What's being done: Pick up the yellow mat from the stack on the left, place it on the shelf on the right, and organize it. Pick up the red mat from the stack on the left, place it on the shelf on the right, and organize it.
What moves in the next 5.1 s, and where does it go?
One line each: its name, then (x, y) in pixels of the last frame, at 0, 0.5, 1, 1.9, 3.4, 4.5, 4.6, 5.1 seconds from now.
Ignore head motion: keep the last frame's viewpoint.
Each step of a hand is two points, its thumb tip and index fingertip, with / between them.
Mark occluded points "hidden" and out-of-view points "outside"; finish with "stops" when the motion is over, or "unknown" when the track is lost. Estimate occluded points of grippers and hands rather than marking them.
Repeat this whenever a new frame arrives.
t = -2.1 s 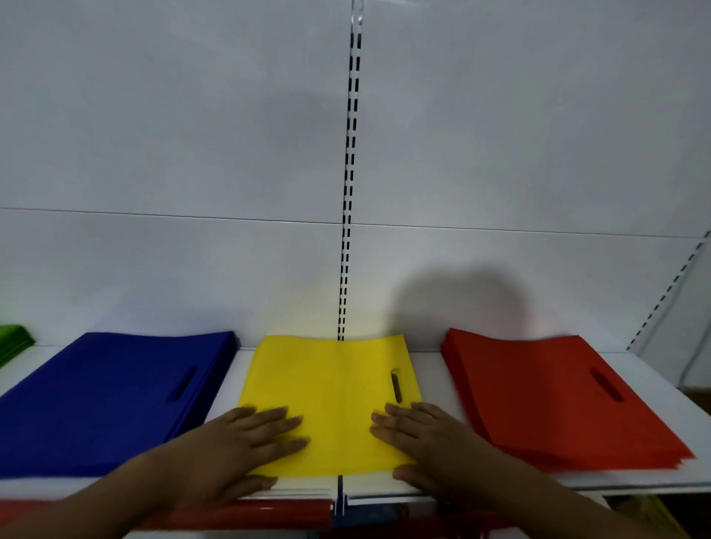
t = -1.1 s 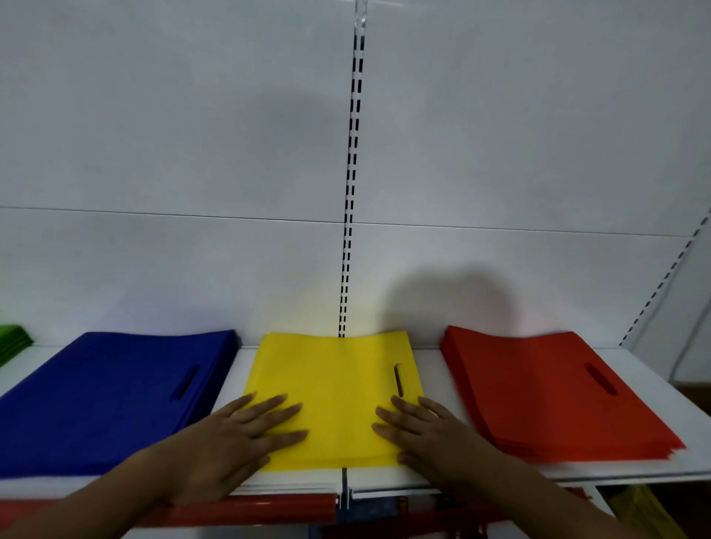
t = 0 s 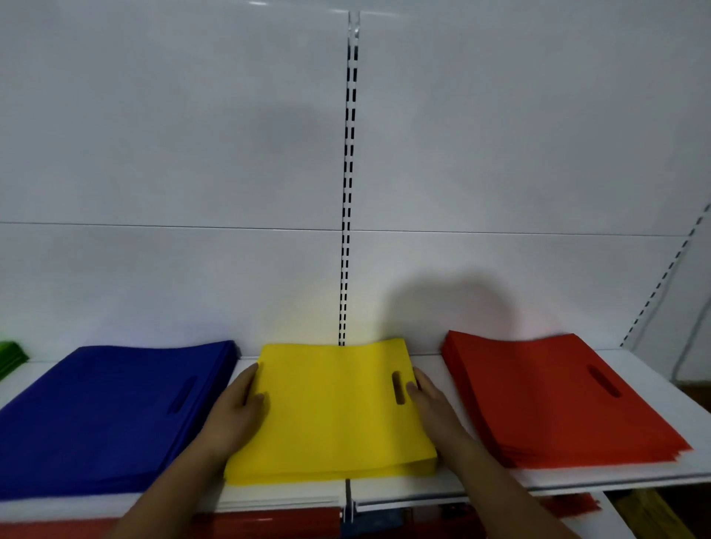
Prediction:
stack of yellow mats with handle slots: (332, 410) (332, 411) (334, 410) (335, 411) (333, 409) (377, 400) stops
left hand: (263, 396)/(264, 366) (259, 403)/(255, 366) (279, 402)/(291, 373) (284, 479)/(310, 430) (296, 392)/(288, 364) (433, 346)/(434, 336) (477, 356)/(472, 341) (657, 422)/(648, 392)
right hand: (408, 386)/(399, 371) (410, 394)/(415, 368) (406, 401)/(407, 360) (411, 480)/(386, 426) (367, 399)/(386, 354) (580, 406)/(593, 398) (641, 433)/(659, 422) outside

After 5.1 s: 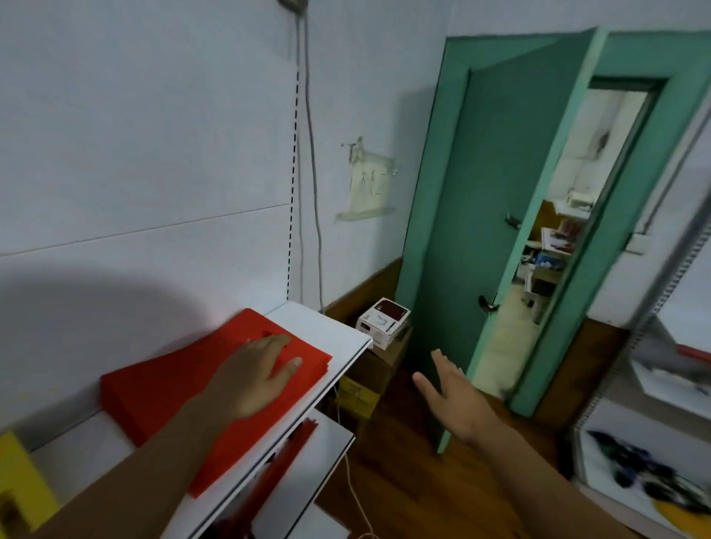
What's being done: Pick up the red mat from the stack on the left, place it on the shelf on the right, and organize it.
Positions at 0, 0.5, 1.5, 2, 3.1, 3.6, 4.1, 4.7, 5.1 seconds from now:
stack of red mats with handle slots: (211, 389) (211, 389) (236, 386) (233, 389) (251, 373) (242, 374) (243, 376) (239, 384) (234, 388)
left hand: (298, 358)/(291, 335) (314, 317)/(297, 307) (159, 386)/(145, 375) (156, 405)/(118, 384) (256, 419)/(243, 375) (250, 436)/(249, 395) (246, 452)/(250, 408) (190, 372)/(157, 359) (189, 379)/(141, 373)
right hand: (416, 373)/(436, 346) (406, 314)/(407, 298) (282, 313)/(273, 318) (274, 318)/(268, 314) (315, 364)/(281, 343) (315, 372)/(284, 363) (317, 374)/(287, 366) (262, 317)/(253, 301) (250, 337)/(240, 316)

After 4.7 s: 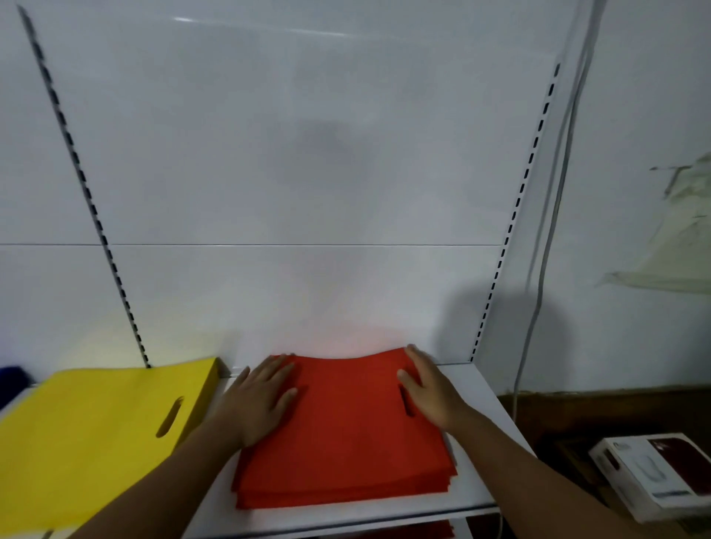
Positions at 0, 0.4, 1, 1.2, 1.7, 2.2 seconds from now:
left hand: (297, 387)/(293, 359) (297, 392)/(287, 363) (249, 398)/(255, 390) (259, 408)/(259, 392) (263, 437)/(269, 401) (321, 406)/(313, 372)
right hand: (398, 370)/(405, 346) (381, 384)/(390, 355) (427, 382)/(409, 390) (429, 386)/(413, 388) (423, 399)/(421, 385) (374, 431)/(392, 365)

